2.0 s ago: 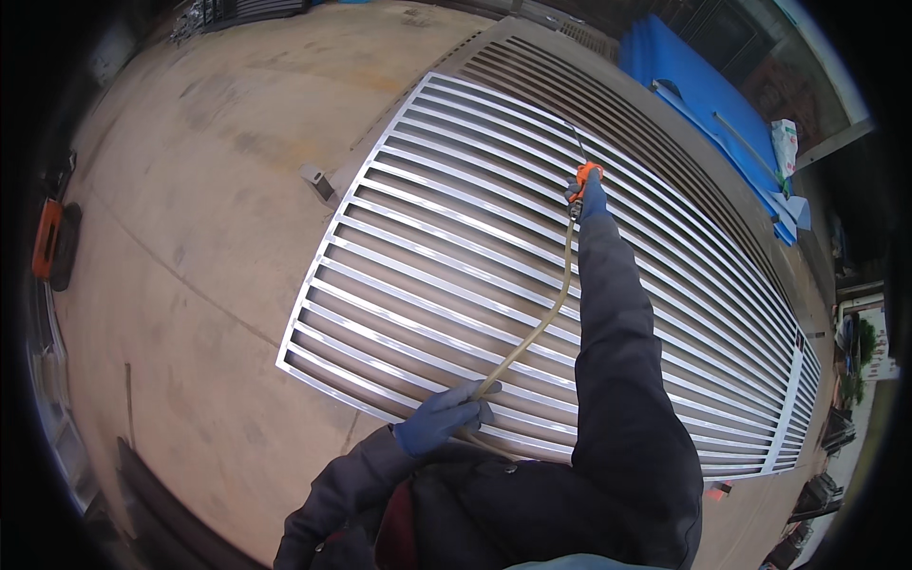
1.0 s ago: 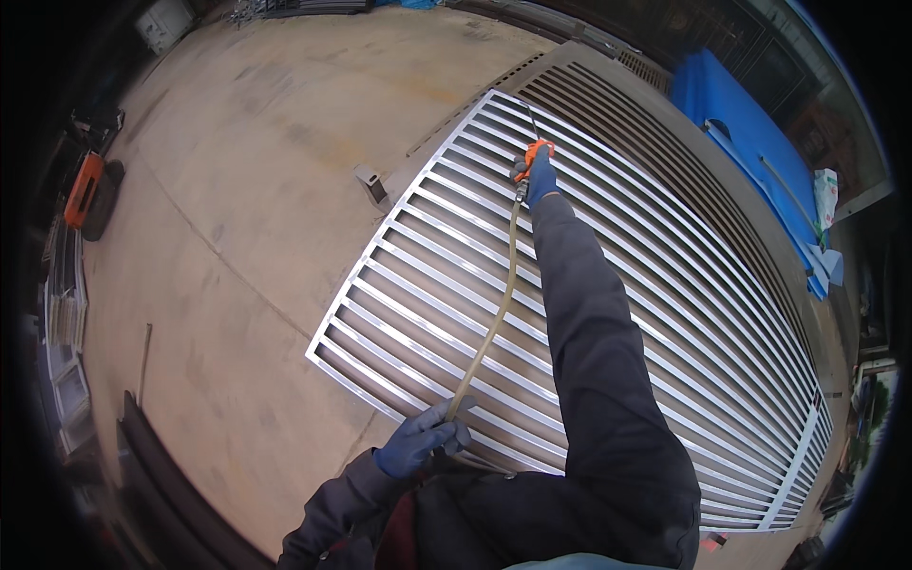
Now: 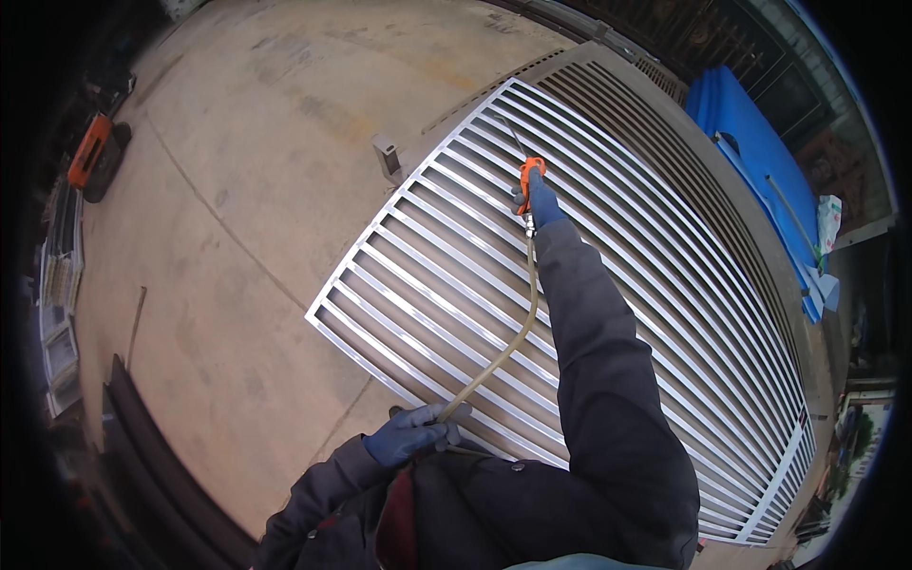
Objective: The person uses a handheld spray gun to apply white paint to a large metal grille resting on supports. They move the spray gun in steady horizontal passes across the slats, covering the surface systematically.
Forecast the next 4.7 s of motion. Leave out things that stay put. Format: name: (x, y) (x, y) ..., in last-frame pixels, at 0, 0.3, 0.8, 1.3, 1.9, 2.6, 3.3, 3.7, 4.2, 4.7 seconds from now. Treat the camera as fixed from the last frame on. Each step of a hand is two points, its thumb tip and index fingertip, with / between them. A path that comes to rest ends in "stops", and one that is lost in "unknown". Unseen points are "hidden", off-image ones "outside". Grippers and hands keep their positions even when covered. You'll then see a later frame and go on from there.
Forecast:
orange spray gun with long nozzle: (533, 168) (521, 174) (506, 235) (442, 292) (401, 281) (474, 198) (525, 146) (515, 137) (548, 209) (542, 232)
beige air hose: (523, 332) (518, 336) (533, 425) (457, 450) (407, 390) (483, 368) (496, 318) (486, 310) (481, 353) (483, 389)
left hand: (445, 431)/(463, 416) (442, 434)/(459, 417) (408, 397)/(436, 373) (465, 308)/(471, 308) (420, 304)/(417, 305) (487, 221)/(483, 226) (523, 165)/(517, 164) (517, 160)/(510, 160) (547, 234)/(539, 228) (545, 259)/(540, 256)
right hand: (540, 165)/(522, 176) (520, 175)/(506, 192) (512, 268)/(497, 259) (439, 376)/(464, 322) (397, 430)/(395, 417) (493, 470)/(501, 467) (485, 442)/(490, 441) (480, 432)/(486, 431) (478, 464)/(490, 453) (491, 488)/(496, 472)

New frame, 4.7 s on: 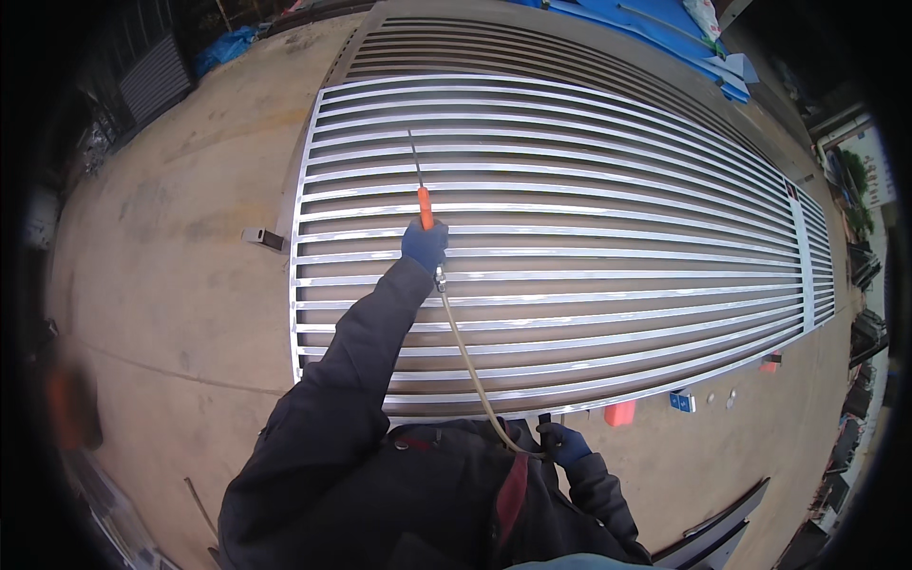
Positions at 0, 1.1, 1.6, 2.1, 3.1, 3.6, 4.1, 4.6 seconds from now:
orange spray gun with long nozzle: (425, 207) (699, 328) (704, 290) (668, 281) (629, 230) (495, 315) (414, 385) (453, 459)
beige air hose: (473, 373) (630, 400) (666, 396) (646, 407) (616, 380) (572, 449) (518, 502) (545, 543)
left hand: (444, 228)/(439, 228) (589, 400)/(587, 383) (610, 436)/(607, 432) (581, 452)/(586, 439) (571, 457)/(576, 440) (524, 509)/(536, 493) (463, 545)/(477, 531) (475, 557)/(490, 544)
right hand: (546, 445)/(541, 429) (688, 337)/(670, 326) (713, 287)/(691, 294) (667, 284)/(648, 299) (629, 234)/(609, 244) (497, 327)/(488, 346) (418, 402)/(429, 413) (464, 474)/(476, 479)

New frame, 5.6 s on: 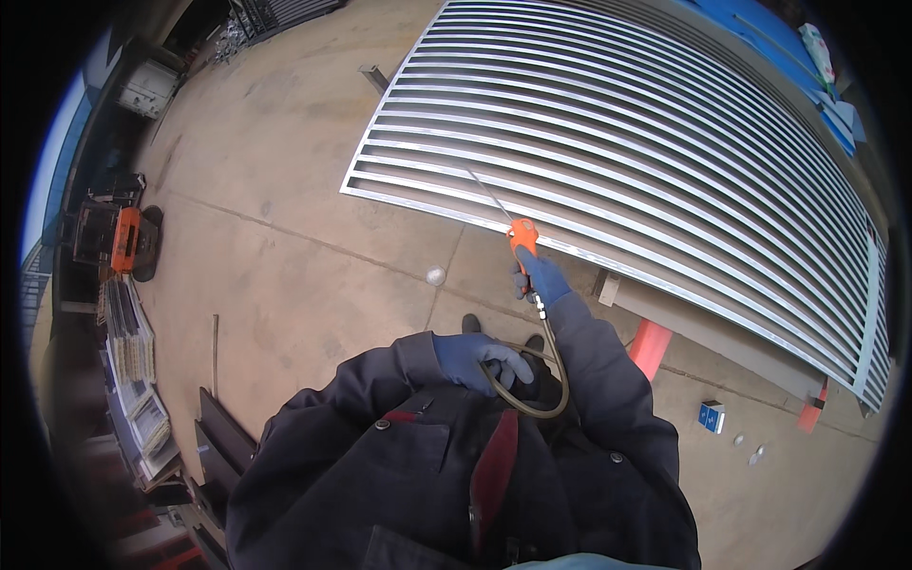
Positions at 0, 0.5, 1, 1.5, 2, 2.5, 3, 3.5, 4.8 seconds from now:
orange spray gun with long nozzle: (523, 237) (463, 194) (510, 110) (473, 57) (473, 15) (486, 11) (506, 44) (544, 38) (467, 41)
beige air hose: (563, 400) (544, 337) (492, 242) (500, 163) (479, 99) (478, 88) (529, 123) (550, 123) (512, 137)
left hand: (496, 399)/(526, 382) (475, 395)/(497, 380) (438, 315)/(446, 314) (439, 246)/(449, 255) (460, 160)/(464, 156) (468, 146)/(468, 142) (463, 192)/(482, 187) (484, 162)/(498, 159) (425, 204)/(441, 206)
right hand: (521, 247)/(514, 271) (463, 201)/(471, 226) (511, 103)/(501, 126) (469, 58)/(474, 82) (469, 14)/(468, 33) (481, 10)/(475, 27) (509, 44)/(498, 64) (538, 41)/(554, 57) (469, 44)/(468, 62)

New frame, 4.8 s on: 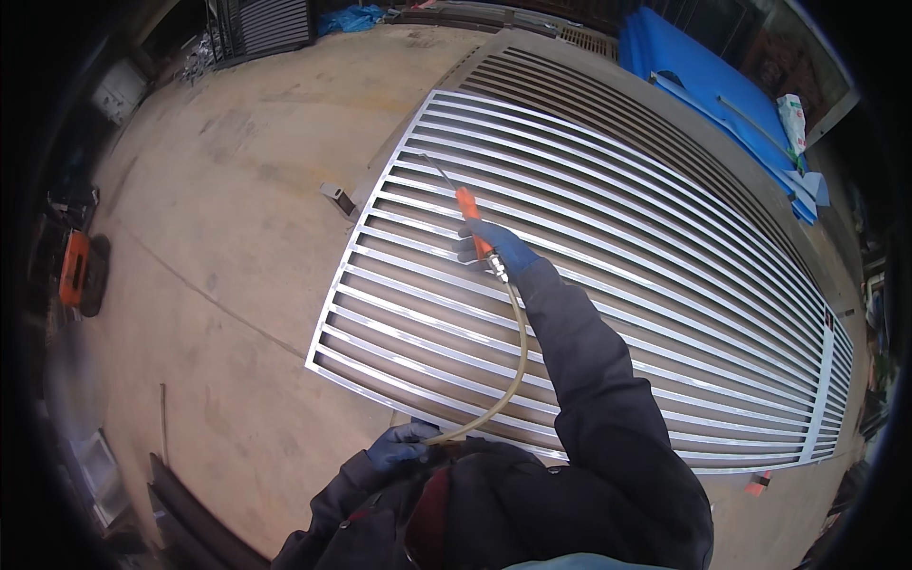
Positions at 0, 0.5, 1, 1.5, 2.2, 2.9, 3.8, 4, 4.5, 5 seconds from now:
orange spray gun with long nozzle: (469, 207) (411, 143) (431, 145) (420, 170) (378, 234) (423, 297) (363, 271) (423, 267) (371, 388) (353, 448)
beige air hose: (517, 379) (404, 295) (399, 285) (402, 329) (387, 377) (415, 426) (383, 402) (386, 392) (365, 421) hidden
left hand: (422, 449)/(436, 440) (359, 371)/(378, 363) (345, 368)/(364, 363) (347, 391)/(357, 396) (350, 427)/(369, 428) (382, 465)/(395, 465) (362, 447)/(375, 445) (352, 435)/(365, 431) (343, 420)/(361, 416) (336, 448)/(359, 447)
right hand: (474, 222)/(463, 233) (398, 157)/(412, 170) (408, 164)/(423, 176) (408, 183)/(421, 198) (368, 251)/(389, 262) (405, 313)/(425, 323) (352, 293)/(375, 300) (408, 282)/(421, 296) (363, 407)/(384, 392) (349, 465)/(367, 455)

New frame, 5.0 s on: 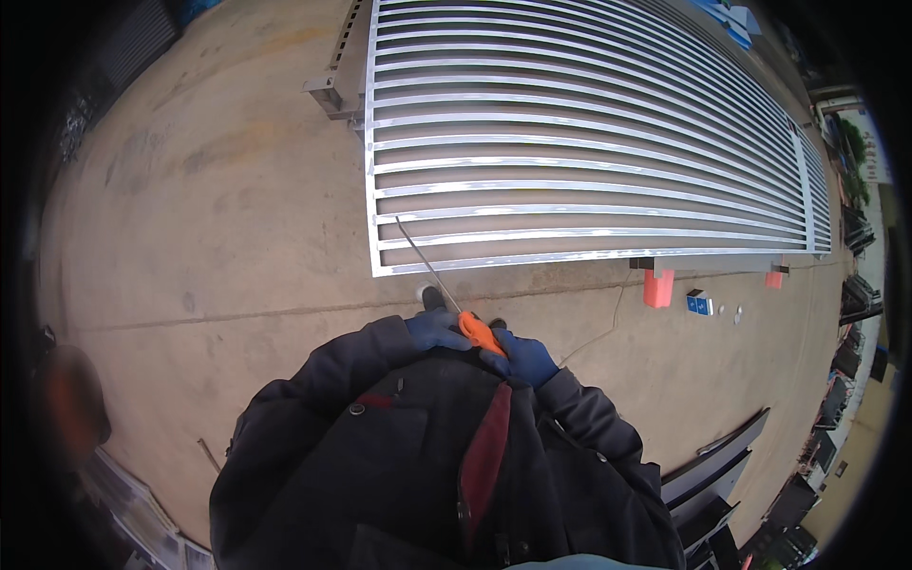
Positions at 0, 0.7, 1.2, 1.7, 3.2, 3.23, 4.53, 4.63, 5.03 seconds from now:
orange spray gun with long nozzle: (479, 332) (529, 329) (534, 295) (521, 306) (599, 326) (596, 328) (703, 247) (735, 245) (745, 213)
beige air hose: hidden hidden (583, 424) (564, 451) (610, 445) (615, 438) (702, 358) (709, 329) (730, 293)
left hand: (469, 339)/(484, 327) (534, 382)/(539, 373) (517, 369)/(525, 363) (497, 347)/(507, 345) (572, 340)/(572, 338) (580, 341)/(580, 338) (658, 279)/(656, 277) (663, 273)/(660, 271) (684, 253)/(680, 251)
right hand: (486, 353)/(495, 332) (532, 354)/(539, 345) (535, 318)/(534, 329) (522, 331)/(533, 334) (598, 347)/(603, 341) (607, 342)/(611, 337) (708, 260)/(708, 265) (724, 248)/(721, 257) (739, 221)/(736, 229)

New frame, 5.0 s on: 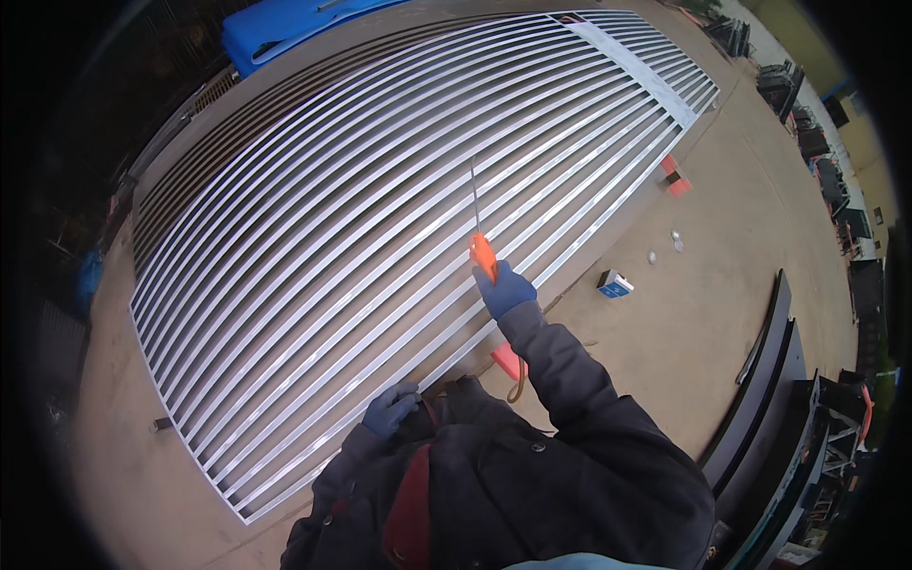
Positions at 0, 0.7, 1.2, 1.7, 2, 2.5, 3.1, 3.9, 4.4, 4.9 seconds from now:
orange spray gun with long nozzle: (483, 255) (407, 162) (338, 136) (280, 185) (281, 177) (293, 233) (504, 202) (652, 338) (637, 291) (682, 217)
beige air hose: (520, 382) (499, 289) (452, 272) (445, 280) (421, 279) (423, 274) (539, 337) (645, 437) (668, 398) (687, 329)
left hand: (410, 399)/(417, 389) (421, 389)/(424, 381) (397, 399)/(399, 390) (379, 385)/(383, 377) (382, 382)/(387, 375) (385, 374)/(391, 369) (419, 363)/(424, 356) (584, 420)/(593, 407) (604, 376)/(604, 371) (618, 286)/(617, 283)
right hand: (473, 281)/(489, 284) (406, 184)/(420, 196) (327, 161)/(347, 166) (287, 189)/(307, 194) (284, 190)/(303, 194) (303, 232)/(325, 234) (491, 228)/(508, 227) (643, 360)/(644, 355) (650, 300)/(648, 296) (679, 226)/(683, 230)

